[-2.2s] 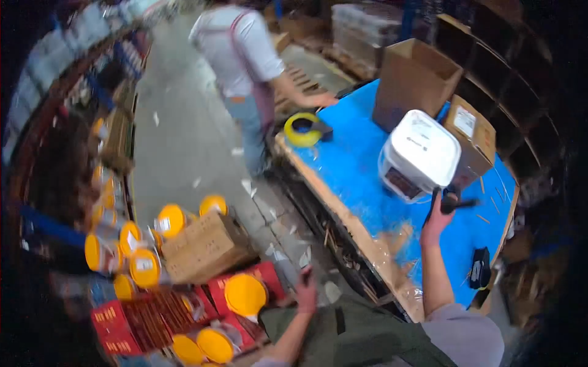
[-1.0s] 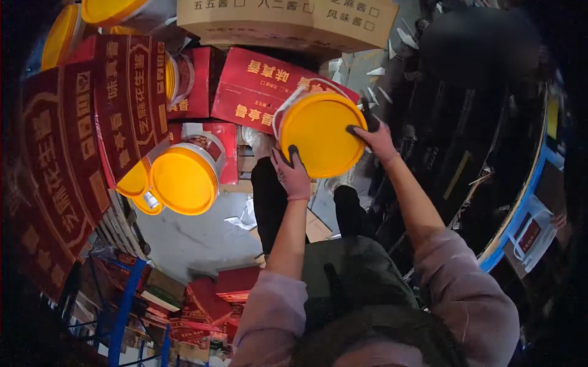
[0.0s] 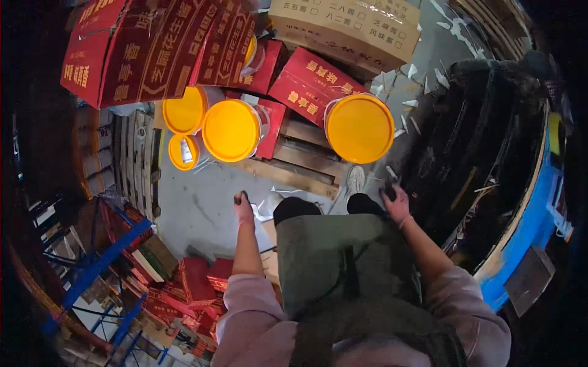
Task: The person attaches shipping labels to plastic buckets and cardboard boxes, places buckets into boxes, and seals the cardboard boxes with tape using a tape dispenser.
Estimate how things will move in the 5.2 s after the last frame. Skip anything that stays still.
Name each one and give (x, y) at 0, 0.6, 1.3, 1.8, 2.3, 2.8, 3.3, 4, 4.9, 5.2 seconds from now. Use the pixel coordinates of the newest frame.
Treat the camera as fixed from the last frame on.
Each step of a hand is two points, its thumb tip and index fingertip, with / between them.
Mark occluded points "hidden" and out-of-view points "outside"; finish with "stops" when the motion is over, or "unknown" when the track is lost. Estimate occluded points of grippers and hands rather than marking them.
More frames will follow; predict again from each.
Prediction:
white bucket with yellow lid: (234, 130) (230, 136) (245, 169) (388, 285) (512, 288) (515, 281) stops
strip of white shipping labels: hidden hidden (247, 111) (247, 111) (247, 111) (247, 111) (247, 111) (251, 110) (366, 256) (441, 320)
black utility knife: (390, 185) (240, 111) (245, 166) (425, 320) (494, 327) (344, 245) (296, 216) (292, 221) (417, 276) (450, 333)
left hand: (243, 191)/(243, 191) (219, 155)/(219, 149) (226, 189)/(229, 185) (353, 289)/(361, 271) (431, 300)/(436, 286) (283, 240)/(287, 238) (215, 147)/(211, 142) (255, 123)/(244, 115) (352, 291)/(362, 281) (388, 342)/(400, 329)
right hand: (381, 194)/(388, 186) (229, 133)/(249, 112) (247, 189)/(257, 163) (408, 327)/(429, 306) (499, 316)/(501, 305) (335, 253)/(323, 246) (286, 213)/(284, 212) (285, 218)/(283, 216) (393, 291)/(398, 271) (422, 348)/(449, 321)

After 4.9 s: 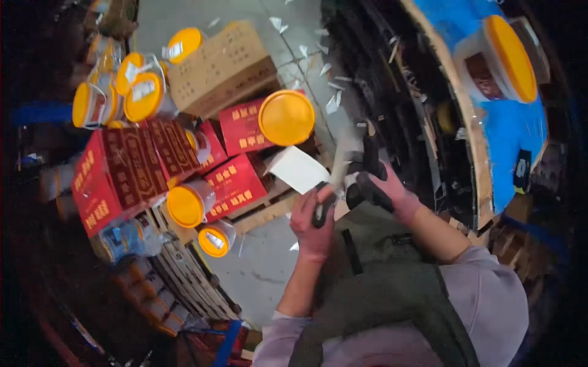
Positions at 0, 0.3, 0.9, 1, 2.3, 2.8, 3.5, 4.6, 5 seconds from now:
strip of white shipping labels: (300, 170) (389, 141) (436, 189) (419, 194) (483, 163) (523, 185) (519, 181) (350, 309) (285, 317)
black utility knife: (369, 149) (448, 147) (459, 187) (449, 182) (528, 134) (565, 152) (561, 152) (414, 266) (392, 331)
left hand: (327, 204)/(321, 189) (366, 205)/(357, 183) (428, 243)/(411, 212) (425, 248)/(408, 217) (420, 264)/(418, 240) (435, 293)/(424, 258) (424, 294)/(418, 260) (313, 343)/(266, 340) (243, 309)/(221, 288)
right hand: (358, 175)/(356, 161) (430, 184)/(433, 140) (452, 233)/(452, 176) (441, 221)/(438, 166) (521, 133)/(513, 121) (559, 150)/(552, 145) (555, 155)/(549, 137) (390, 295)/(399, 266) (351, 341)/(344, 331)

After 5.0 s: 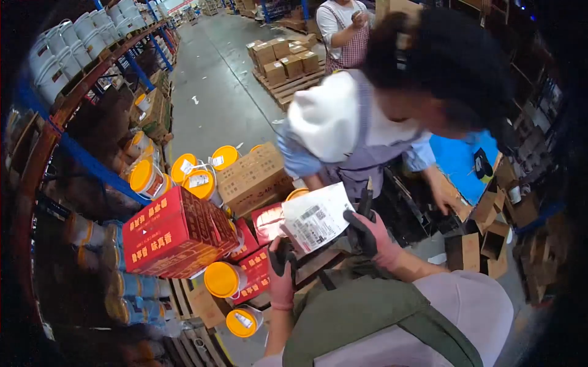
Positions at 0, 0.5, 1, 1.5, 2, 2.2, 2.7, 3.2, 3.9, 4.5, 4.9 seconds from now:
strip of white shipping labels: (317, 217) (284, 254) (297, 268) (287, 251) (296, 236) (319, 215) (368, 154) (427, 103) stops
black utility knife: (366, 202) (326, 229) (373, 244) hidden hidden hidden (407, 159) (451, 109) (415, 153) (373, 243) (373, 268)
left hand: (291, 258)/(279, 240) (251, 281)/(264, 267) (252, 286)/(247, 276) (224, 277)/(213, 260) (247, 258)/(237, 242) (306, 227)/(305, 216) (335, 165)/(346, 160) (351, 174)/(361, 173) (297, 297)/(293, 302) (241, 291)/(240, 285) (242, 274)/(233, 271)
right hand: (350, 215)/(347, 217) (312, 244)/(313, 253) (360, 254)/(356, 258) (363, 242)/(348, 245) (351, 226)/(344, 237) (348, 240)/(335, 223) (403, 157)/(392, 159) (443, 108)/(442, 110) (407, 150)/(404, 149) (363, 248)/(377, 241) (365, 276)/(379, 268)

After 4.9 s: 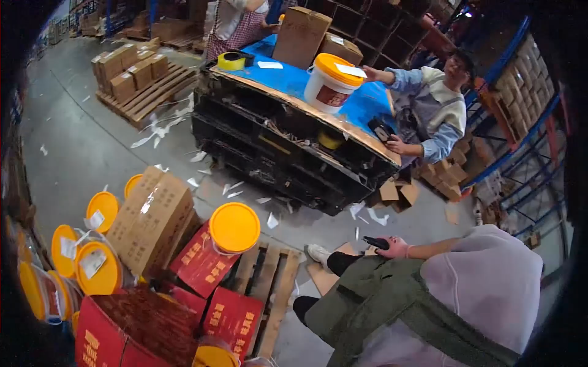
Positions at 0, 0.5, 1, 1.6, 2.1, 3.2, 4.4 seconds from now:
white bucket with yellow lid: (216, 356) (233, 347) (253, 335) (323, 263) (389, 96) (397, 89) (397, 89)
black utility knife: (376, 242) (376, 245) (353, 244) (327, 244) (406, 108) (350, 212) (375, 277)
left hand: (222, 345)/(211, 349) (273, 324)/(257, 332) (266, 333)/(241, 348) (328, 269)/(313, 273) (404, 72)/(393, 69) (291, 330)/(282, 327) (321, 331)/(317, 320)
right hand: (377, 252)/(378, 239) (377, 254)/(376, 241) (358, 253)/(355, 241) (330, 254)/(323, 253) (402, 105)/(396, 107) (350, 219)/(345, 228) (391, 294)/(365, 283)

